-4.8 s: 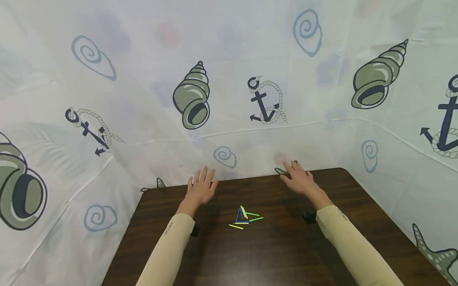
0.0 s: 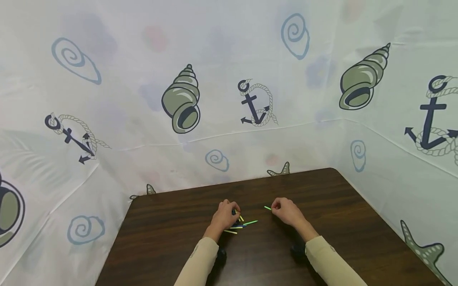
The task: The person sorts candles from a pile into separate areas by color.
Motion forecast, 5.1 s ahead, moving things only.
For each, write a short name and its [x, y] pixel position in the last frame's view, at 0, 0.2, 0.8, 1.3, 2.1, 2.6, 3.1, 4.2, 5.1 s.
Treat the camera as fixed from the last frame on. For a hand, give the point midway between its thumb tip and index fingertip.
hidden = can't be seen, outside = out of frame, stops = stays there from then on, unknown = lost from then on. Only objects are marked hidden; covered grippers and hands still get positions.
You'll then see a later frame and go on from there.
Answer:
green candle: [269, 209] [272, 209] [284, 208] [286, 210] stops
right hand: [267, 210] [270, 210] [281, 210] [283, 211] [283, 210] [265, 204] [243, 212] [239, 214] [242, 214]

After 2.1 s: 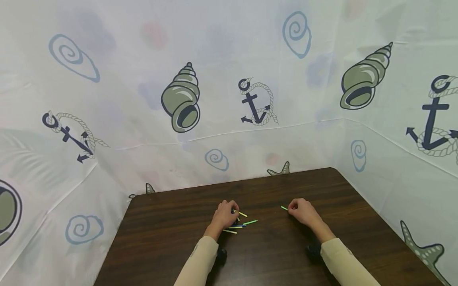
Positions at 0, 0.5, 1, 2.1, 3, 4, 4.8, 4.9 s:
yellow candle: [242, 214] [242, 213] [243, 213] [241, 213] [243, 212] [267, 200] stops
right hand: [283, 210] [265, 204] [243, 212] [238, 214] [242, 213] [266, 202] stops

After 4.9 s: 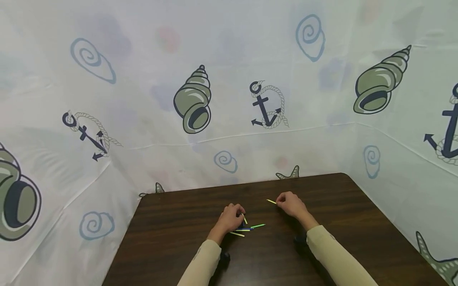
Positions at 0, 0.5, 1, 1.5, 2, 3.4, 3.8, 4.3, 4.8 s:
right hand: [271, 203] [271, 204] [269, 203] [250, 214] [247, 219] [242, 220] [241, 221] [242, 221] [245, 221]

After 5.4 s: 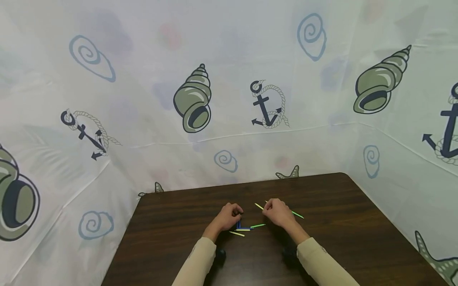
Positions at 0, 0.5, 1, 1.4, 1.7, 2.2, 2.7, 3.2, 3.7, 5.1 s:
yellow candle: [260, 207] [270, 201] [273, 202] [273, 204] [273, 204] [273, 204] [273, 196] [274, 202] stops
right hand: [260, 211] [269, 205] [273, 205] [273, 207] [273, 206] [272, 205] [272, 200] [266, 199] [248, 215] [240, 225]

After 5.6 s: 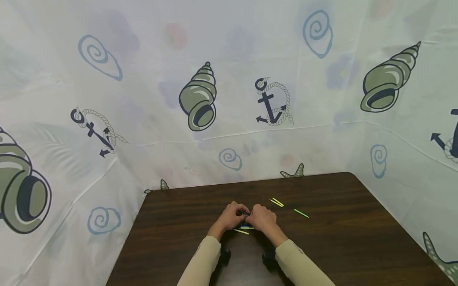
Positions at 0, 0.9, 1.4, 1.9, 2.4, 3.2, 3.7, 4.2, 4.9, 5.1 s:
blue candle: [248, 216] [263, 217] [282, 222] [296, 224] [300, 228] [302, 227] [302, 227] [303, 228] stops
left hand: [242, 215] [243, 214] [240, 211] [238, 212] [236, 218] stops
right hand: [244, 221] [262, 222] [279, 228] [295, 231] [299, 233] [301, 232] [300, 232] [293, 223] [251, 213] [247, 213]

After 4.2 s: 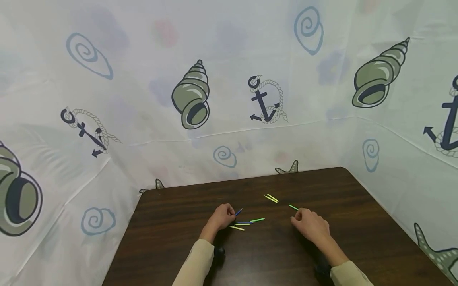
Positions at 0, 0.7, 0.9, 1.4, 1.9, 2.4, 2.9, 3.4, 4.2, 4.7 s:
blue candle: [238, 212] [239, 213] [240, 213] [238, 214] [236, 215] [236, 216] [237, 215] [240, 215] [272, 213] [297, 220]
right hand: [287, 220] [246, 211] [241, 211] [235, 212] [231, 214] [231, 214] [233, 216] [239, 216] [270, 216] [295, 223]

